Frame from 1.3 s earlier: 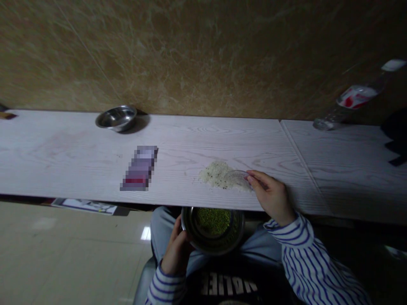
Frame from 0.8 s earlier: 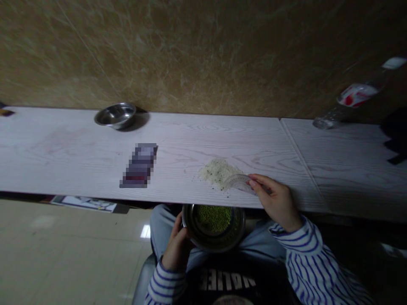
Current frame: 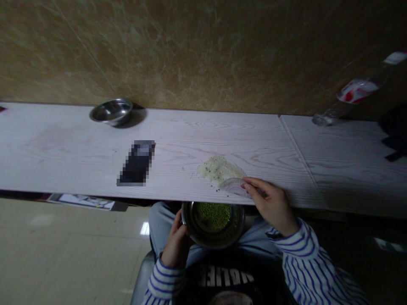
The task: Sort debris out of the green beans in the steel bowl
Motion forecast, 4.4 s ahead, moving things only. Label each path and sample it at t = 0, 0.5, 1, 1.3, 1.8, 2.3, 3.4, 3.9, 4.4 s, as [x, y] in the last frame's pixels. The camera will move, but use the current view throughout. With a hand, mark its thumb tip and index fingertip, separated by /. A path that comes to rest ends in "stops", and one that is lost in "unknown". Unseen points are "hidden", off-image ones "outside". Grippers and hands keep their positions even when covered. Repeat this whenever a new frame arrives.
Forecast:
clear plastic protractor: [235, 186] [238, 189] [239, 195] [237, 192] [232, 188] [227, 188] [224, 188] [215, 199] [235, 179]
right hand: [246, 185]/[241, 180] [249, 188]/[244, 183] [252, 194]/[247, 190] [248, 192]/[243, 187] [244, 189]/[240, 183] [240, 188]/[235, 182] [235, 186]/[230, 181] [227, 196]/[221, 191] [246, 180]/[241, 175]

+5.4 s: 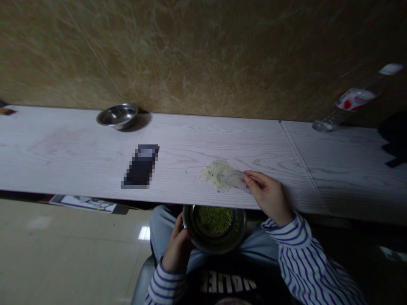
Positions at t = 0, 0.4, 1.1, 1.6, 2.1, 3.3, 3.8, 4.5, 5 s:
clear plastic protractor: [237, 180] [233, 187] [237, 195] [231, 192] [229, 183] [243, 183] [237, 185] [235, 189] [240, 187]
right hand: [245, 178]/[241, 173] [244, 186]/[240, 181] [247, 193]/[243, 188] [242, 191]/[237, 186] [238, 183]/[234, 178] [252, 182]/[249, 177] [244, 183]/[241, 179] [249, 189]/[245, 185] [251, 185]/[247, 181]

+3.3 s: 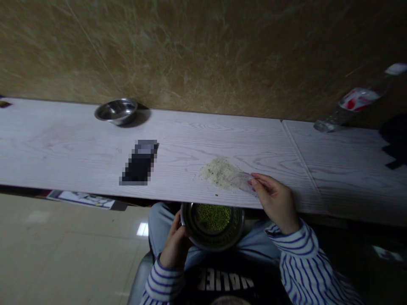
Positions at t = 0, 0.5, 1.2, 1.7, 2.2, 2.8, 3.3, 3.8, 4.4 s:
clear plastic protractor: [243, 181] [237, 183] [235, 187] [240, 186] [240, 192] [237, 196] [240, 193] [235, 187] [234, 185]
right hand: [252, 181]/[249, 176] [244, 182]/[241, 178] [249, 187]/[245, 183] [251, 184]/[247, 180] [250, 192]/[246, 187] [248, 194]/[245, 190] [249, 192]/[246, 187] [245, 187]/[242, 182] [243, 185]/[240, 180]

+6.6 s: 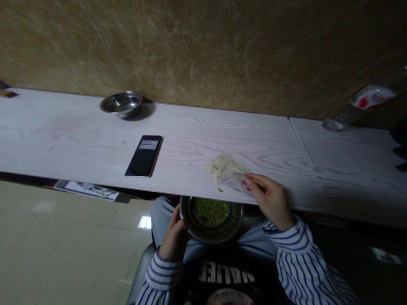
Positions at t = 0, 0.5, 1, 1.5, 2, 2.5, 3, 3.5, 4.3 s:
steel bowl of green mung beans: [212, 217] [211, 218] [211, 218] [203, 220] [206, 219] [210, 219] stops
clear plastic protractor: [236, 181] [233, 184] [232, 186] [235, 186] [236, 182] [247, 172] [240, 175] [239, 175] [240, 181]
right hand: [247, 181]/[243, 176] [245, 182]/[241, 178] [242, 185]/[237, 181] [242, 189]/[240, 181] [245, 183]/[240, 177] [258, 173]/[254, 167] [250, 174]/[246, 168] [248, 174]/[245, 168] [248, 181]/[245, 176]

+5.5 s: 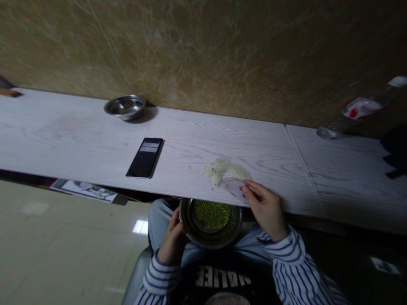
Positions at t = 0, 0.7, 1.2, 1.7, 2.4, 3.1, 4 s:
clear plastic protractor: [235, 187] [225, 192] [230, 192] [228, 191] [225, 190] [223, 188] [233, 186]
right hand: [243, 189]/[241, 183] [237, 194]/[234, 188] [240, 192]/[237, 187] [238, 191]/[235, 186] [236, 191]/[234, 185] [235, 190]/[232, 184] [241, 188]/[238, 182]

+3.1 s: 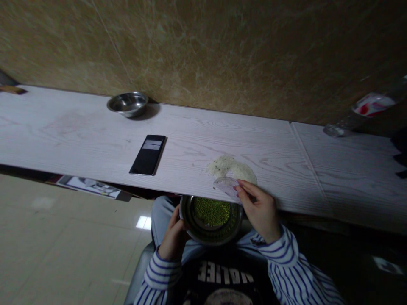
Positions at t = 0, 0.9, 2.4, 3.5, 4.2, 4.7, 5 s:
clear plastic protractor: [227, 186] [236, 184] [231, 185] [231, 187] [242, 177] [228, 171] [230, 165]
right hand: [239, 188]/[235, 182] [245, 187]/[242, 180] [241, 188]/[238, 181] [243, 192]/[240, 185] [252, 182]/[248, 175] [240, 172]/[233, 167] [240, 167]/[235, 162]

